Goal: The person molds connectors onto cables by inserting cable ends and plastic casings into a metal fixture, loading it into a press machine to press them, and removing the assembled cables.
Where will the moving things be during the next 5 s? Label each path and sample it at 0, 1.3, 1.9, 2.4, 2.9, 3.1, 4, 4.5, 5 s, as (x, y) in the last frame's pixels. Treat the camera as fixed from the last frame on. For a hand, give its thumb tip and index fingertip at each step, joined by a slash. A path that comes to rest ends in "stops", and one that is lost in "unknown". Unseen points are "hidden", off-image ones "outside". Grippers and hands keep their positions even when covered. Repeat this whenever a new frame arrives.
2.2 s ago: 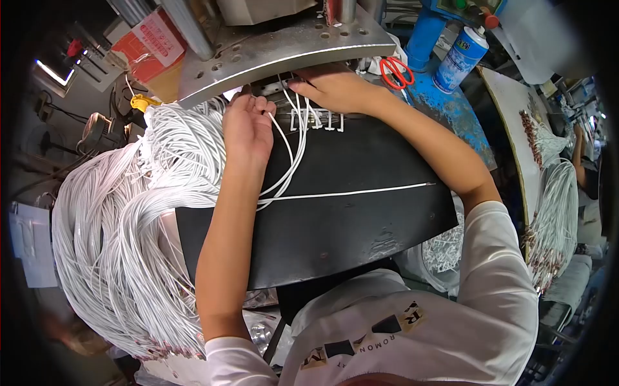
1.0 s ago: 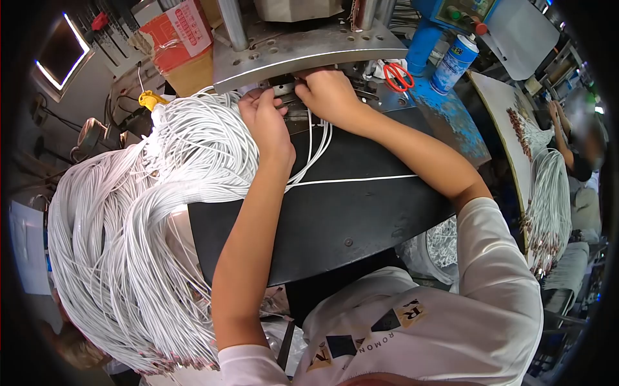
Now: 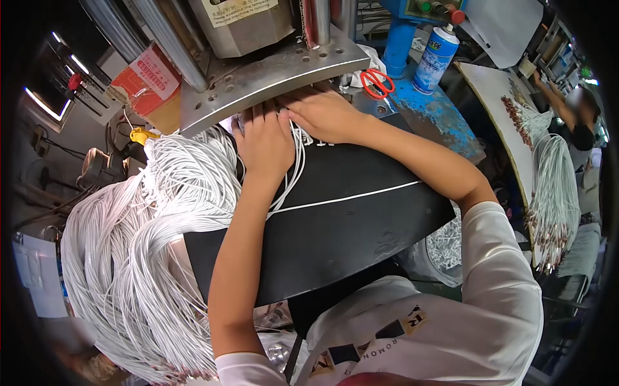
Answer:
bundle of white cables: hidden hidden hidden hidden outside outside hidden hidden (261, 269)
left hand: (286, 113)/(272, 104) (272, 296)/(275, 257) (263, 303)/(268, 261) (259, 326)/(230, 296) unknown
right hand: (292, 117)/(285, 102) (422, 233)/(390, 209) (417, 230)/(387, 209) (287, 288)/(248, 274) (196, 287)/(192, 278) (196, 289)/(196, 274) (191, 320)/(182, 302) unknown

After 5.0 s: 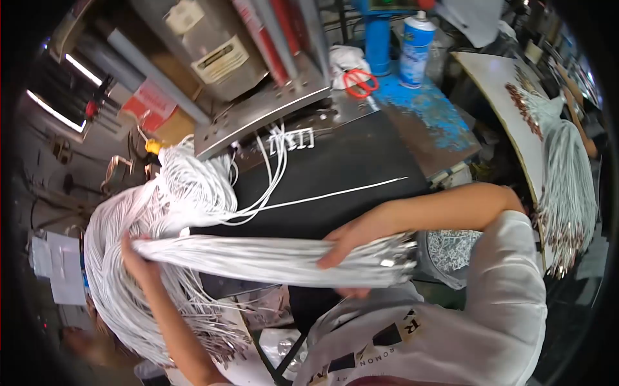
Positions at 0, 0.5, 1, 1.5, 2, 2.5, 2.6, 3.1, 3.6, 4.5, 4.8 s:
bundle of white cables: (247, 259) (270, 221) (289, 219) (319, 203) stops
white plastic runner frame: (292, 141) (292, 141) (292, 141) (292, 141) (292, 141) (308, 148) (310, 143) (361, 98) stops
set of four white cables: hidden hidden hidden hidden hidden hidden hidden (321, 165) (323, 162) (336, 167) (348, 175)
left hand: (124, 231)/(133, 237) (163, 240)/(177, 250) (219, 210)/(218, 218) (316, 188)/(307, 165) (312, 186)/(308, 184) (310, 185)/(308, 183) (310, 183)/(309, 183) (307, 175)/(305, 177) (306, 170)/(300, 169) (327, 178)/(319, 189) (324, 192)/(317, 194)
right hand: (319, 271)/(326, 286) (350, 179)/(368, 164) (352, 157)/(365, 156) (347, 152)/(353, 145) (310, 141)/(313, 132) (320, 149)/(324, 142) (318, 143)/(324, 136) (328, 152)/(342, 137) (324, 147)/(332, 126) (336, 145)/(340, 132) (339, 147)/(340, 133)

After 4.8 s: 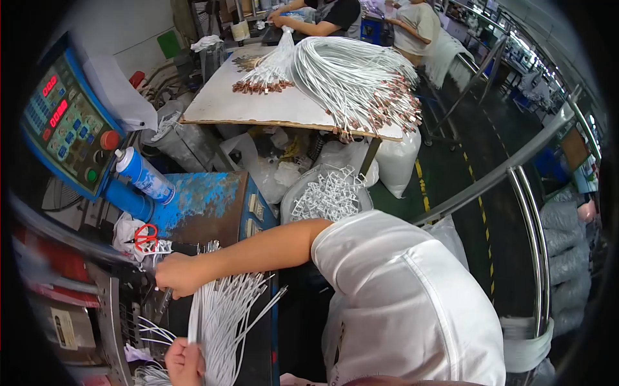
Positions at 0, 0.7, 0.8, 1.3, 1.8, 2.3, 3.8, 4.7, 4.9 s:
metal fixture bar: hidden hidden hidden (144, 301) (153, 311) (150, 317) (158, 319) (157, 311) (158, 311)
set of four white cables: (194, 318) (204, 324) (222, 320) (198, 338) (201, 341) (196, 340) (190, 346) (199, 335) (200, 333)
left hand: (197, 343)/(198, 347) (221, 331)/(224, 333) (216, 313)/(224, 314) (173, 321)/(179, 314) (177, 317)/(179, 316) (172, 317)/(175, 312) (169, 320)/(171, 318) stops
right hand: (180, 298)/(171, 289) (185, 295)/(177, 285) (183, 294)/(174, 283) (164, 309)/(157, 305) (164, 309)/(158, 301) (156, 304)/(158, 306) (170, 320)/(158, 310) (170, 314)/(162, 305) (170, 313)/(162, 304)

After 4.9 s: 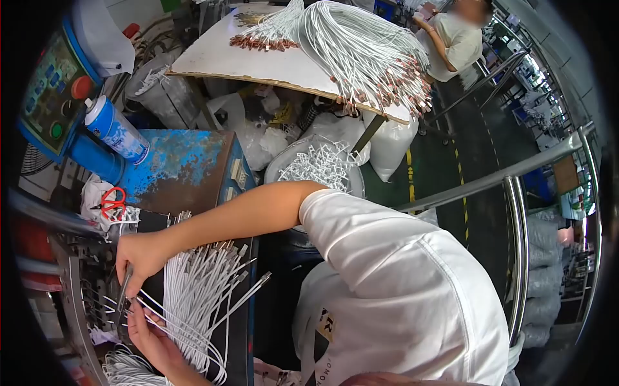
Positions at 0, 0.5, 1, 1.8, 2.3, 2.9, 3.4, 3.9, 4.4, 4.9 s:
metal fixture bar: (123, 294) (122, 290) (122, 293) (124, 290) (126, 292) (125, 283) (123, 282) (127, 285) (149, 297) (149, 297)
set of four white cables: (120, 327) (120, 327) (120, 327) (120, 327) (120, 327) (120, 327) (120, 327) (120, 327) (109, 314) (126, 313)
set of four white cables: (169, 320) (165, 321) (166, 320) (167, 318) (166, 320) (164, 315) (162, 313) (164, 307) (181, 312) (181, 312)
left hand: (134, 303)/(136, 303) (136, 305)/(136, 298) (131, 304)/(134, 302) (134, 304)/(136, 302) (135, 302)/(139, 302) (130, 308)/(134, 300) (124, 307)/(132, 296) (131, 308)/(141, 306) (113, 298)/(108, 304) (111, 301)/(114, 300)
right hand: (136, 297)/(127, 286) (133, 296)/(126, 283) (133, 293)/(128, 283) (135, 293)/(128, 282) (135, 293)/(129, 282) (130, 287)/(123, 279) (127, 283)/(123, 275) (133, 286)/(126, 276) (99, 273)/(91, 268) (94, 252)/(87, 248)

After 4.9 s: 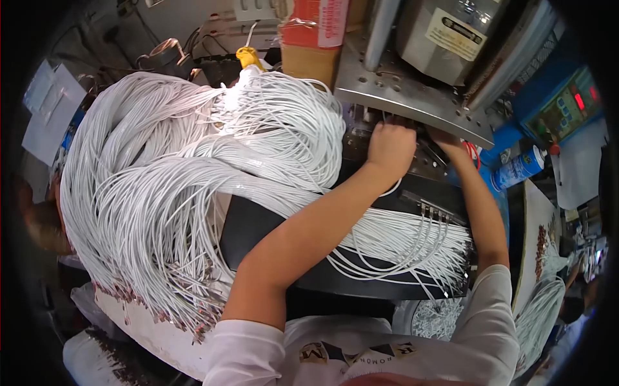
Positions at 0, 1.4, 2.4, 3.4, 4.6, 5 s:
white plastic runner frame: hidden (395, 162) hidden (468, 174) stops
set of four white cables: (427, 241) (427, 241) (419, 159) (389, 179) (406, 171) (406, 171)
left hand: (408, 142)/(405, 144) (356, 198)/(355, 184) (434, 190)/(418, 189) (398, 132)/(394, 111) (289, 278)/(324, 250) (287, 281)/(324, 249)
right hand: (423, 117)/(424, 108) (409, 178)/(409, 165) (443, 144)/(445, 139) (407, 139)/(409, 121) (440, 292)/(432, 271) (440, 294)/(434, 272)

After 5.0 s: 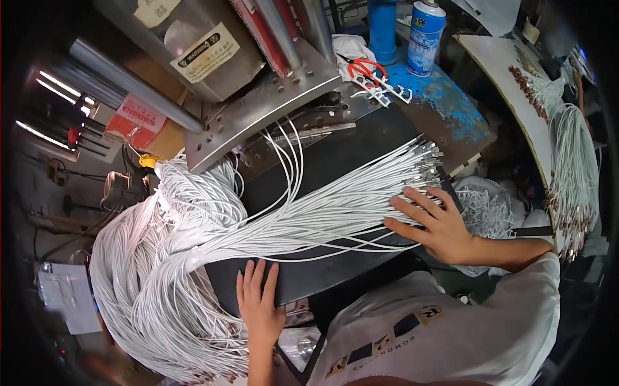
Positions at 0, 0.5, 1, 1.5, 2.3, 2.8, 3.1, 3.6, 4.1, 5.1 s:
metal fixture bar: (314, 132) (314, 132) (314, 132) (312, 139) (339, 140) (329, 104) (316, 135) (311, 134) (323, 131) (326, 131)
set of four white cables: hidden hidden (333, 173) (333, 172) (336, 214) (338, 195) (335, 202) (335, 194) (334, 192) (338, 190)
left hand: (274, 304)/(275, 267) (314, 235)/(318, 192) (319, 200)/(308, 186) (315, 186)/(311, 180) (359, 179)/(364, 187) (346, 156)/(355, 154) (353, 164)/(356, 171) (347, 152)/(352, 159) (334, 147)/(339, 150) (329, 144)/(333, 154)
right hand: (423, 232)/(390, 221) (382, 259)/(359, 204) (347, 144)/(342, 125) (341, 135)/(348, 124) (357, 153)/(354, 148) (346, 135)/(333, 123) (343, 144)/(336, 125) (339, 133)/(329, 131) (337, 148)/(330, 131) (342, 137)/(337, 128)

